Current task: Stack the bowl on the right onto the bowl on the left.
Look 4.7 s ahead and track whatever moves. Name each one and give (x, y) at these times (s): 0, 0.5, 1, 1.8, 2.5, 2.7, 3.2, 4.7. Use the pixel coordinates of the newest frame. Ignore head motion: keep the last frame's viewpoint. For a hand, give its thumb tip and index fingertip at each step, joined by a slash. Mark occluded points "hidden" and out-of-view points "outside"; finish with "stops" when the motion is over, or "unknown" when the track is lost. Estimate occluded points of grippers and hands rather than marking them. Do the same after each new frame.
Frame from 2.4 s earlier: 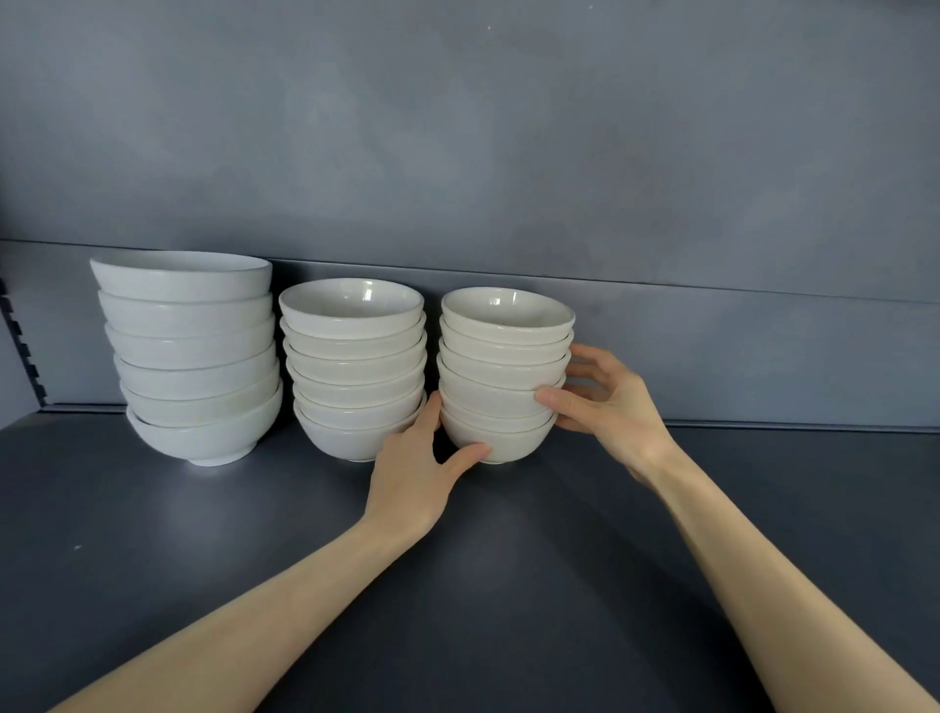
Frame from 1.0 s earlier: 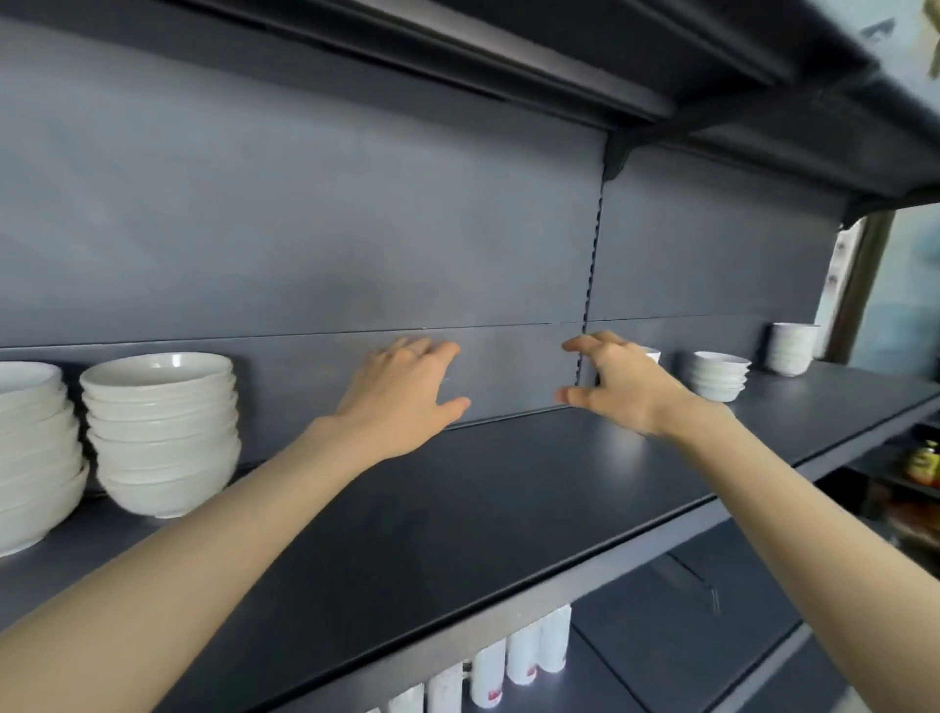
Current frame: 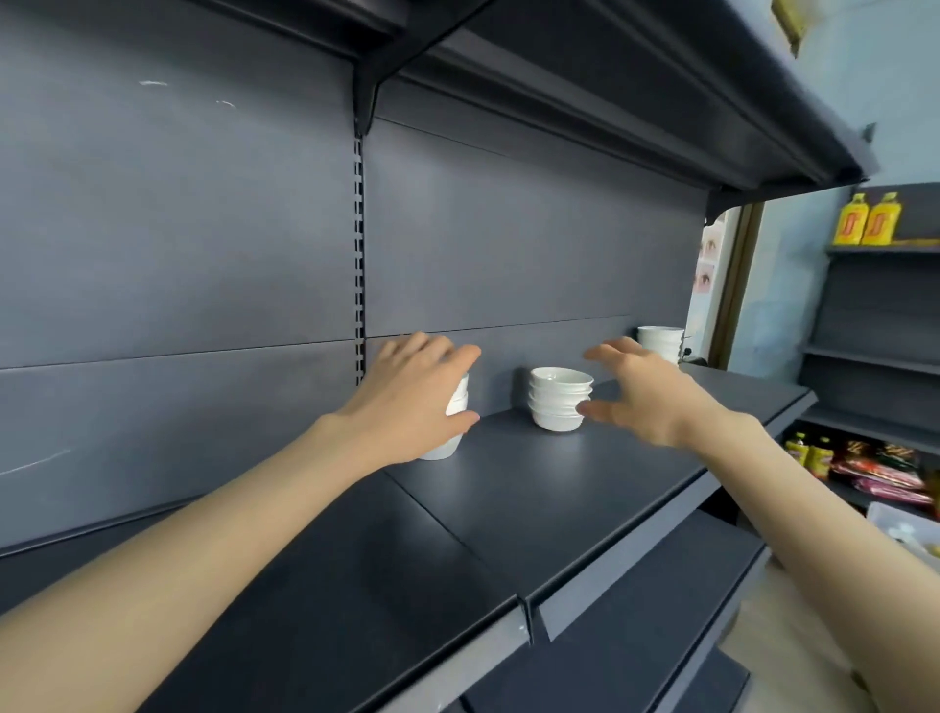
stack of five white flared bowls: (661, 344) (661, 344) (661, 344) (661, 344) (664, 351) (664, 350) (662, 350) (689, 332)
left hand: (485, 399)/(481, 339) (607, 363)/(598, 328) (667, 343)/(651, 318) (682, 331)/(659, 311) (683, 330)/(646, 324) (681, 331)/(657, 326) (680, 343)/(652, 326) (715, 323)/(679, 307)
right hand: (575, 403)/(583, 348) (668, 369)/(672, 333) (707, 355)/(704, 326) (686, 354)/(682, 329) (677, 363)/(652, 342) (676, 362)/(651, 343) (677, 364)/(652, 344) (703, 351)/(680, 328)

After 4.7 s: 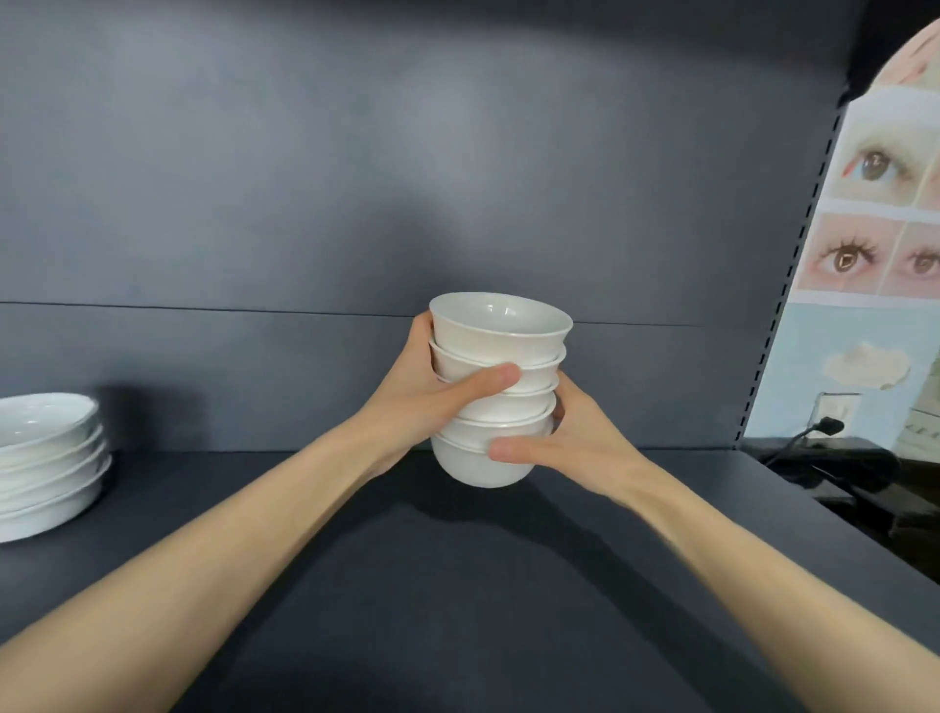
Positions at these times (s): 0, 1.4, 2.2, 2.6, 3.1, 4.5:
stack of five white flared bowls: (495, 390) hidden hidden hidden outside outside

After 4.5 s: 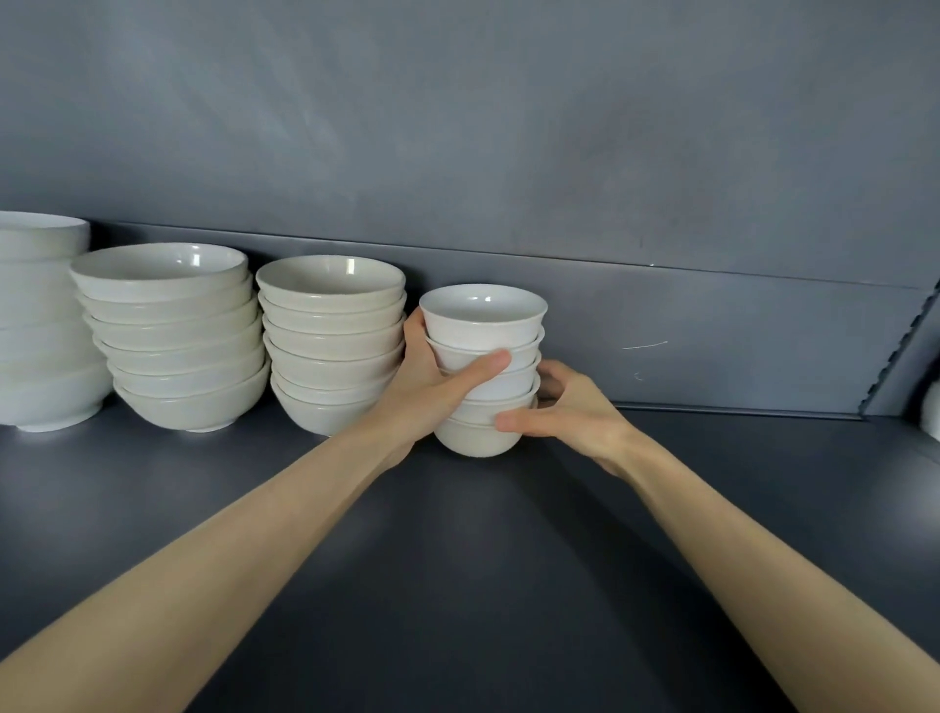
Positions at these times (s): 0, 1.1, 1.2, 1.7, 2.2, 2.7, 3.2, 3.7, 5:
stack of five white flared bowls: (483, 369) (477, 362) (476, 361) (480, 359) (477, 359) (477, 358) (467, 351) stops
left hand: (513, 357)/(450, 304) (483, 339)/(459, 303) (484, 337)/(461, 303) (484, 330)/(448, 286) (479, 332)/(458, 312) (475, 338)/(458, 318) (477, 381)/(455, 345) (581, 427)/(560, 360) outside
right hand: (493, 426)/(507, 370) (496, 417)/(503, 366) (494, 415)/(502, 363) (492, 412)/(500, 363) (493, 410)/(504, 362) (493, 412)/(504, 364) (505, 419)/(524, 373) (692, 438)/(700, 386) outside

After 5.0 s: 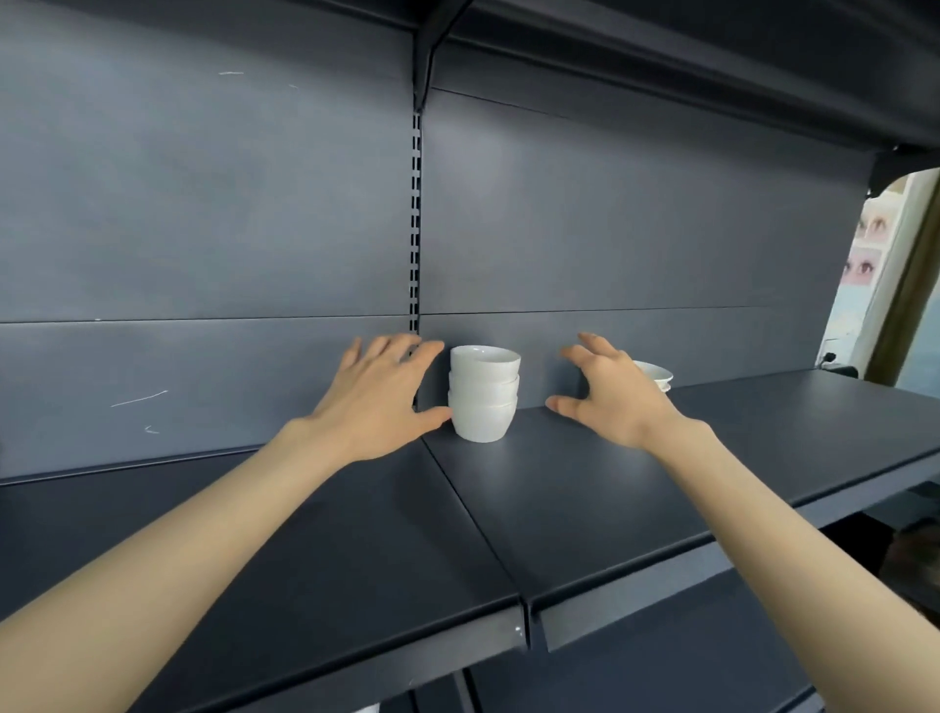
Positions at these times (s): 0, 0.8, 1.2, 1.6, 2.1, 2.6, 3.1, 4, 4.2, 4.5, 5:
stack of three white cup-like bowls: (483, 393) (483, 393) (479, 392) (480, 392) (462, 371) (299, 409) (41, 465) outside outside outside outside
left hand: (453, 401)/(442, 331) (493, 416)/(441, 358) (512, 415)/(462, 376) (512, 414)/(467, 387) (485, 402)/(456, 363) (325, 461)/(279, 403) (34, 529)/(12, 454) outside outside outside (0, 487)/outside
right hand: (547, 397)/(558, 342) (500, 375)/(506, 331) (499, 378)/(495, 345) (500, 377)/(499, 350) (488, 358)/(481, 325) (315, 393)/(321, 344) (20, 444)/(61, 382) outside/(10, 393) outside/(15, 391) outside/(9, 383) outside/(25, 378)

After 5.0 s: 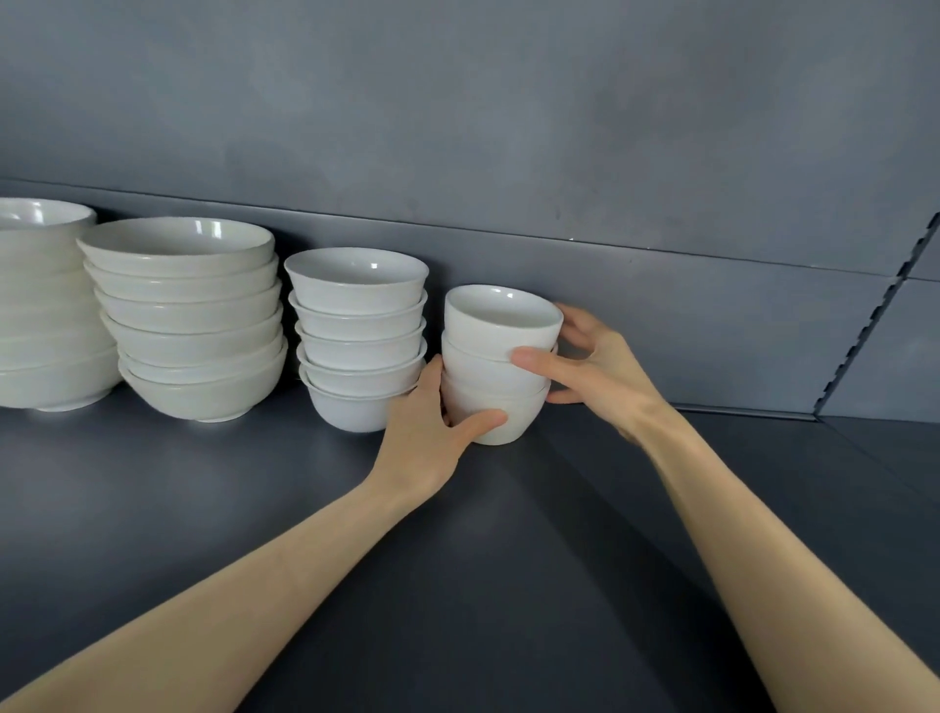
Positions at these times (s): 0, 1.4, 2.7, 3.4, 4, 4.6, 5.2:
left hand: (504, 412)/(470, 352) (511, 409)/(459, 343) (817, 445)/(788, 351) outside outside outside outside
right hand: (515, 352)/(532, 302) (510, 348)/(533, 301) outside outside outside outside outside

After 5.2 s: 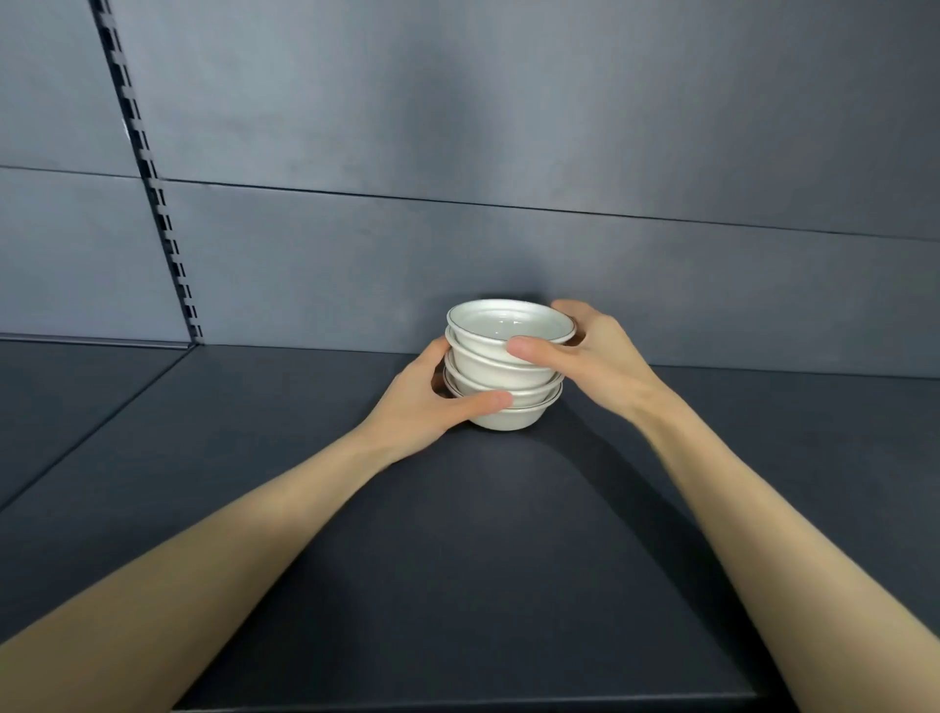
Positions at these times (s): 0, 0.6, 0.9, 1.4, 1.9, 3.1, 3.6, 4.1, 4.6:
stack of small shallow white bowls: (505, 365) (505, 364) (506, 364) (473, 349) (187, 334) outside outside outside outside
left hand: (510, 400)/(486, 336) (513, 412)/(481, 335) (510, 416)/(483, 342) (481, 407)/(450, 331) (154, 415)/(130, 311) outside outside outside outside
right hand: (503, 343)/(526, 337) (508, 342)/(532, 310) (515, 345)/(527, 307) (471, 324)/(490, 301) (90, 293)/(185, 268) outside outside outside outside

